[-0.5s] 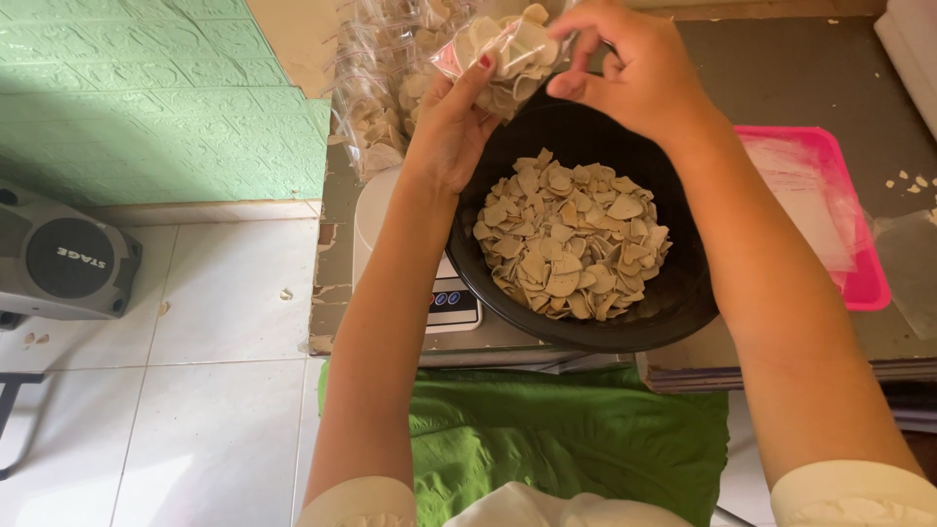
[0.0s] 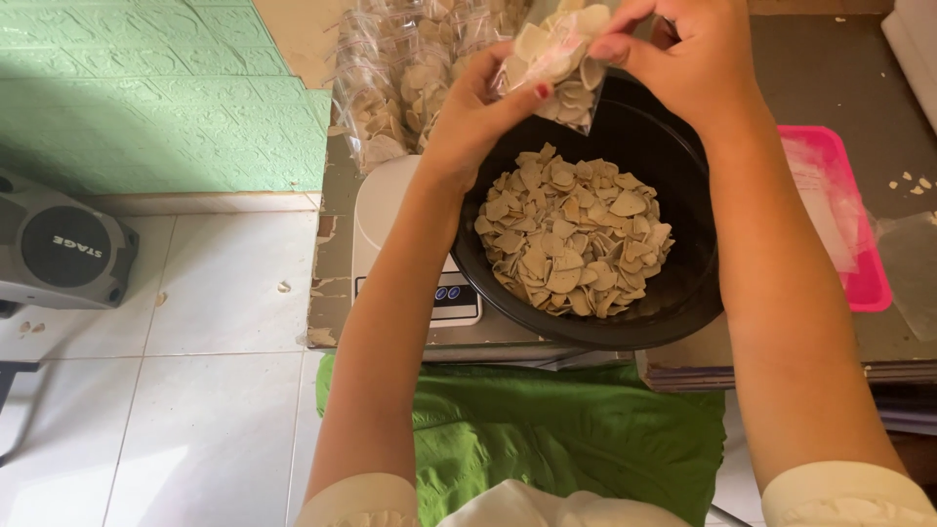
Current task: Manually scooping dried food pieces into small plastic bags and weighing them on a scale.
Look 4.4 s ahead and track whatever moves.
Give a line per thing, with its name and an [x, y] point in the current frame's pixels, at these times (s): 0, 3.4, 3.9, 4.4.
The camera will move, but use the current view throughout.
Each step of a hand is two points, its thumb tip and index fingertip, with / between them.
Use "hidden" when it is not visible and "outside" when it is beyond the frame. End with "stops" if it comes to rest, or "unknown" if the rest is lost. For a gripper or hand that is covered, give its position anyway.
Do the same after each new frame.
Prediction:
clear plastic bag of dried chips: [556, 66] [561, 88] [553, 73] [516, 41]
left hand: [545, 94]/[533, 54] [560, 120]/[548, 78] [554, 104]/[536, 59] [523, 77]/[492, 23]

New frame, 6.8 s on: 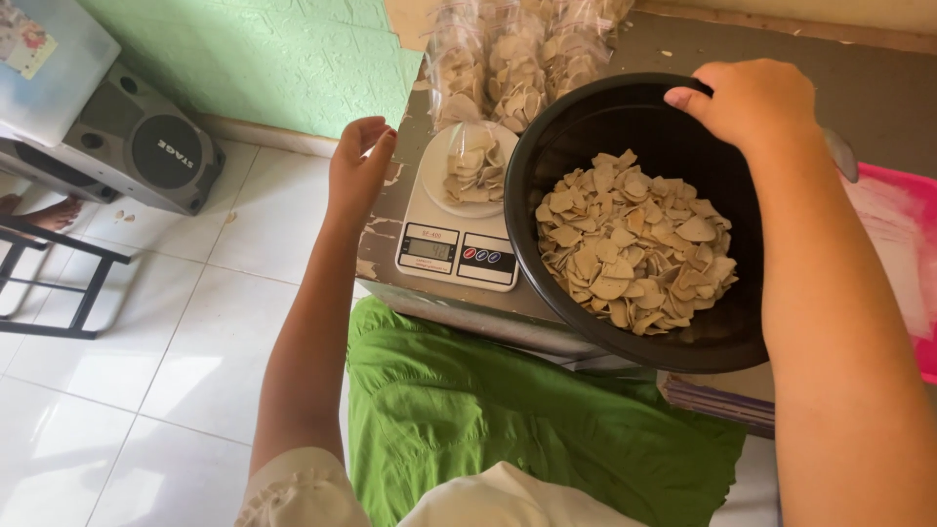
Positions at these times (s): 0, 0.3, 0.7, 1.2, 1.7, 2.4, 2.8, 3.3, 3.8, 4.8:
clear plastic bag of dried chips: [473, 167] [473, 167] [473, 167] [473, 167] [467, 158] [502, 46] [603, 7] [695, 0] outside outside
black bowl of dried chips: [651, 224] [650, 222] [650, 220] [649, 222] [653, 223] [662, 228] [662, 228] [656, 229] [673, 225] [683, 207]
left hand: [390, 136]/[385, 121] [392, 137]/[389, 122] [393, 137]/[395, 127] [454, 122]/[453, 124] [432, 131]/[445, 121] [473, 28]/[490, 15] [578, 16]/outside [542, 186]/[535, 132] [541, 193]/[536, 142] [547, 197]/[537, 145]
right hand: [670, 87]/[710, 101] [670, 85]/[705, 85] [670, 85]/[704, 85] [671, 85]/[704, 84] [681, 90]/[701, 86] [576, 77]/outside [604, 65]/[618, 14] [707, 29]/outside outside outside

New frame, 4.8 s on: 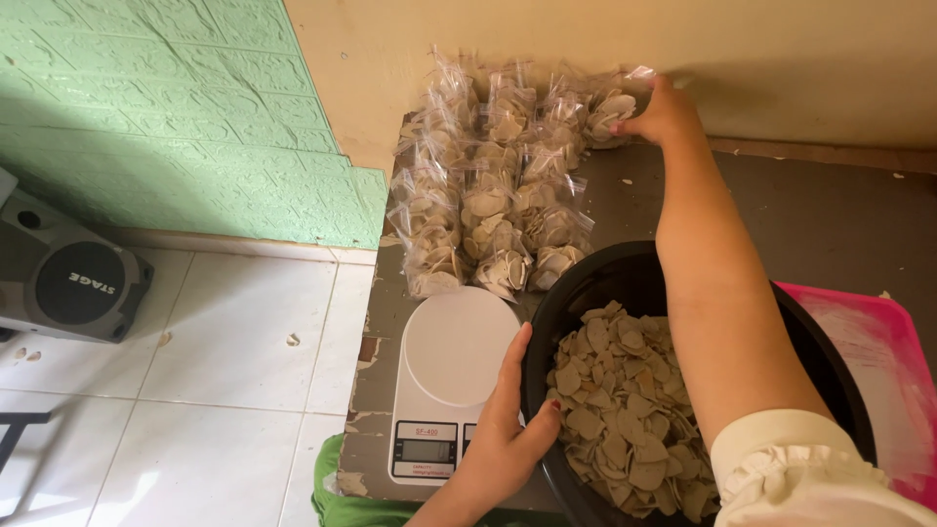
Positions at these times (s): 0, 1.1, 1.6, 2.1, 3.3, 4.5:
clear plastic bag of dried chips: [612, 111] [702, 223] stops
clear plastic bag: hidden hidden [874, 319] [669, 308] [689, 336] [652, 287]
metal spoon: hidden hidden hidden [788, 242] [756, 360] [699, 294]
black bowl of dried chips: [691, 392] [682, 465] [691, 431] stops
left hand: [552, 400]/[527, 329] [694, 366]/[711, 349] [665, 339]/[668, 328] [652, 329]/[665, 330] [691, 374]/[699, 371] [585, 261]/[614, 269]
right hand: [608, 132]/[652, 83] [821, 426]/[810, 399] [839, 345]/[821, 325] outside/[922, 172] [893, 227]/[765, 252] [786, 260]/[755, 263]

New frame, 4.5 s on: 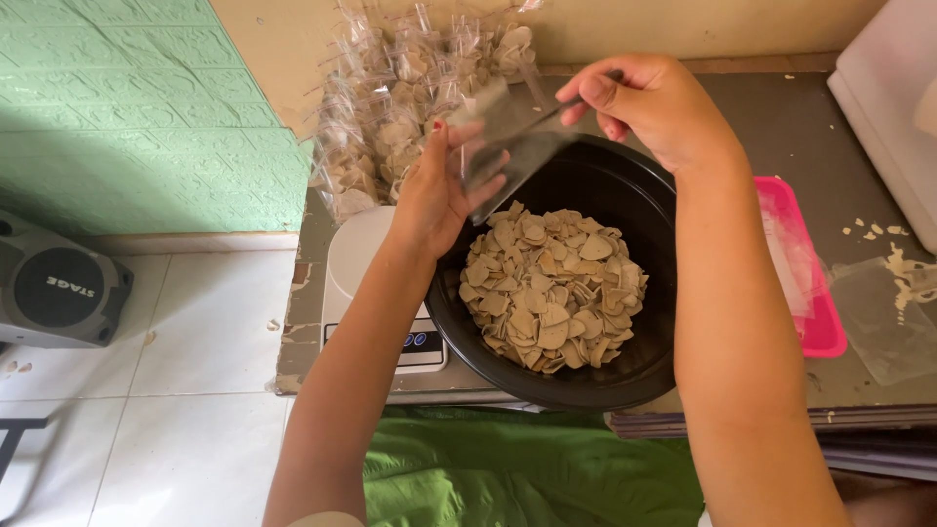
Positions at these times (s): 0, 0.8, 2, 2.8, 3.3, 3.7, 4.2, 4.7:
clear plastic bag: [505, 143] [494, 133] [515, 128] [514, 140] [503, 126] [502, 126] [501, 124] [502, 138]
metal spoon: [527, 130] [521, 133] [652, 112] [542, 195] [528, 187] [534, 178] [579, 145] [646, 93]
right hand: [578, 80]/[566, 96] [567, 84]/[549, 100] [716, 21]/[698, 58] [547, 155]/[546, 180] [538, 150]/[532, 175] [548, 129]/[541, 157] [604, 67]/[595, 111] [706, 1]/[696, 46]

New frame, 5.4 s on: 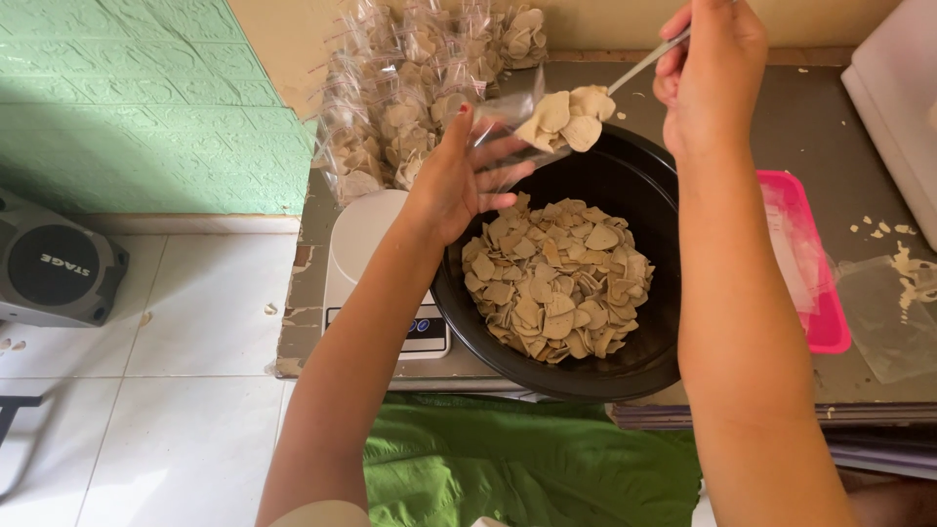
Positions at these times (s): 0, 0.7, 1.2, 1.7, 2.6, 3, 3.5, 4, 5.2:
clear plastic bag: [509, 132] [524, 150] [489, 118] [498, 130] [497, 133] [494, 129] [500, 129] [503, 128] [483, 124]
metal spoon: [622, 81] [553, 85] [634, 64] [575, 165] [521, 184] [544, 166] [608, 99] [614, 74] [542, 183]
left hand: [463, 108]/[508, 124] [478, 115]/[518, 134] [428, 99]/[475, 103] [445, 102]/[495, 105] [445, 105]/[494, 108] [441, 103]/[489, 111] [453, 106]/[493, 116] [454, 106]/[501, 114] [454, 110]/[481, 114]
right hand: outside/[674, 36] [632, 13]/[597, 51] outside/[696, 28] [587, 110]/[582, 139] [541, 136]/[533, 165] [568, 105]/[559, 134] [654, 3]/[652, 49] outside/[679, 32] [550, 141]/[545, 165]

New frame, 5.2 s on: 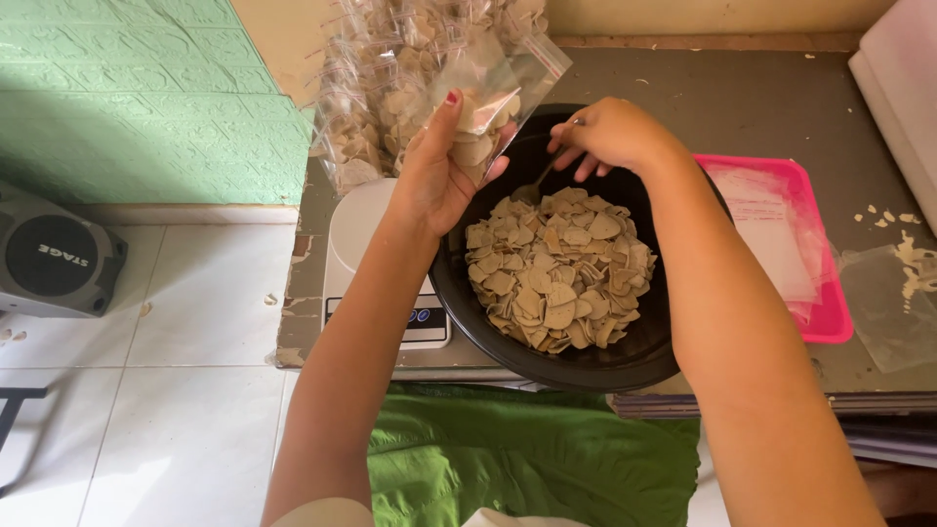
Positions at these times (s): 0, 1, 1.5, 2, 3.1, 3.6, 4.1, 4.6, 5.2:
clear plastic bag: [486, 110] [491, 107] [491, 113] [498, 117] stops
metal spoon: [546, 171] [540, 155] [602, 85] [600, 51] [656, 62] [549, 169] [531, 186] [529, 177] [624, 77]
right hand: [554, 127]/[549, 152] [558, 93]/[554, 125] outside/[645, 33] outside/[667, 15] outside/[729, 17] [559, 124]/[555, 148] [534, 147]/[533, 172] [546, 118]/[542, 149] outside/[686, 18]

